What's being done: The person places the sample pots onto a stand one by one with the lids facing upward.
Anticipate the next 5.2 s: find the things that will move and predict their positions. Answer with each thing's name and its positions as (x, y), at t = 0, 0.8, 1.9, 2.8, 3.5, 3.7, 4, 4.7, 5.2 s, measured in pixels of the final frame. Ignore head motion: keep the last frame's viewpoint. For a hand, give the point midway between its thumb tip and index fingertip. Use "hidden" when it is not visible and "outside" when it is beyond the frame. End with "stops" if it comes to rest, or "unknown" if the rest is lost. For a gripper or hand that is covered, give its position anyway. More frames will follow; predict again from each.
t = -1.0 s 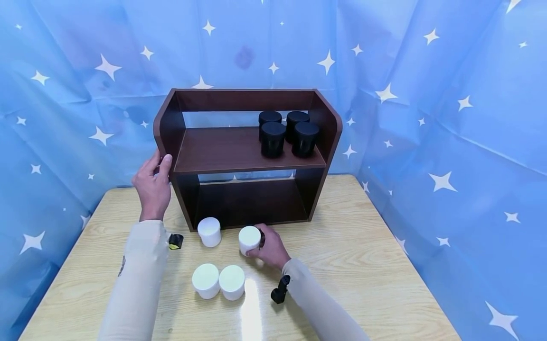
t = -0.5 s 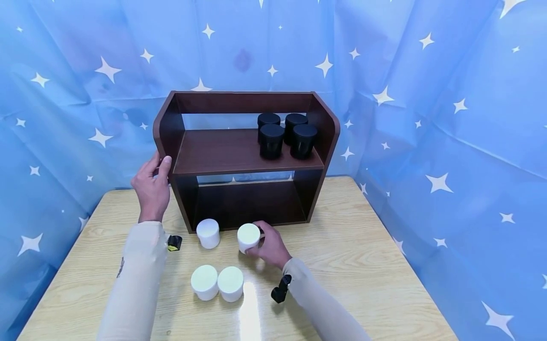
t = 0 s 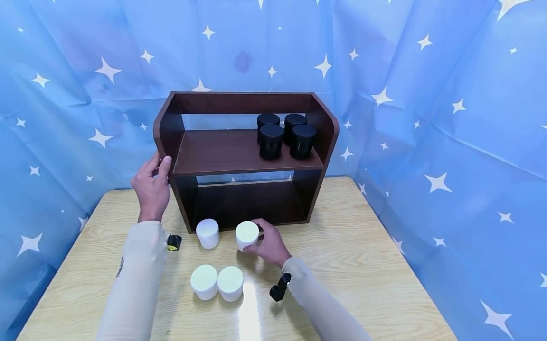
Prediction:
white sample pot: (247, 236) (246, 231) (244, 229) (245, 229) (246, 223) (246, 219) (246, 213) (242, 197) (241, 189)
right hand: (253, 237) (252, 231) (249, 229) (250, 229) (251, 222) (252, 219) (251, 213) (248, 197) (247, 188)

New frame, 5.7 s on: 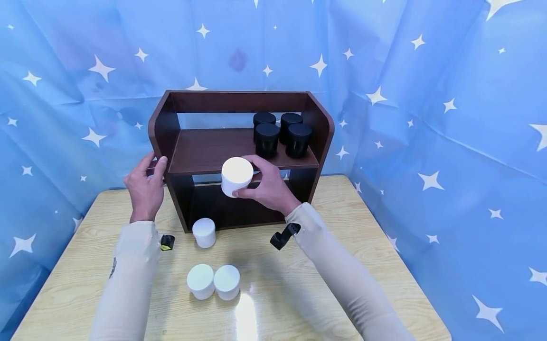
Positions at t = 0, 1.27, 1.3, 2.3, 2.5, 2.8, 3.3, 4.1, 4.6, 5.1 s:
white sample pot: (237, 177) (240, 150) (239, 150) (234, 147) (234, 146) (233, 144) (232, 142) (229, 134) stops
right hand: (242, 176) (247, 147) (247, 147) (243, 143) (242, 141) (241, 140) (240, 140) (238, 134) stops

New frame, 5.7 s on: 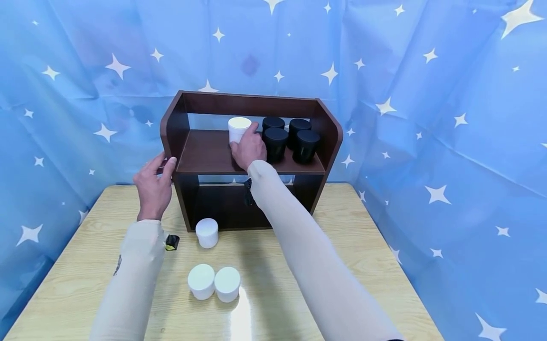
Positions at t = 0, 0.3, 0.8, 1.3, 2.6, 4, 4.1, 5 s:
right hand: (248, 133) (246, 131) (238, 142) (235, 173) (230, 264) (231, 279) (231, 279) (232, 285)

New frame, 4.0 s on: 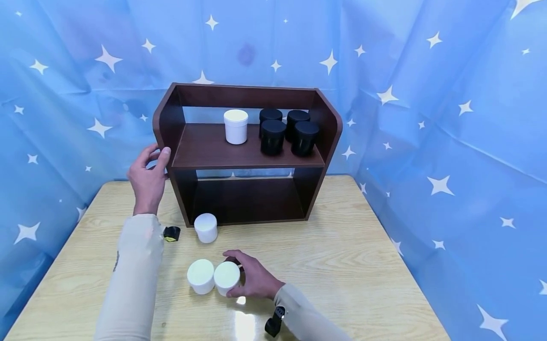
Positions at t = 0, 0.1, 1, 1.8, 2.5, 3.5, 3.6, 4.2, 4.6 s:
white sample pot: (227, 278) (227, 279) (228, 280) (233, 261) (234, 242) (232, 214) (233, 211) (236, 186) (236, 171)
right hand: (230, 275) (230, 275) (231, 280) (236, 261) (238, 241) (236, 212) (236, 208) (241, 183) (241, 167)

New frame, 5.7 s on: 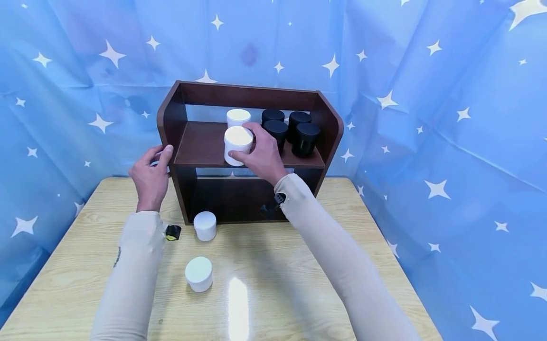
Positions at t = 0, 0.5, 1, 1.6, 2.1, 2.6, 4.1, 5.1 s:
right hand: (243, 140) (242, 137) (243, 134) (243, 132) (243, 131) (242, 127) (210, 211) (214, 226)

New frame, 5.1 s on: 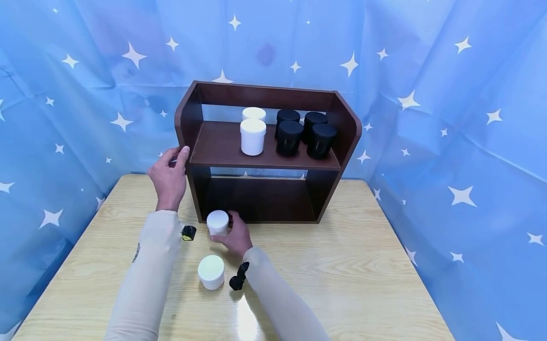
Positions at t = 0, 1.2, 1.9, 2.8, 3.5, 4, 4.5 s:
white sample pot: (218, 224) (220, 224) (224, 218) (222, 213) (219, 211) (220, 197) (223, 174)
right hand: (226, 225) (226, 224) (230, 220) (228, 214) (225, 211) (225, 196) (229, 174)

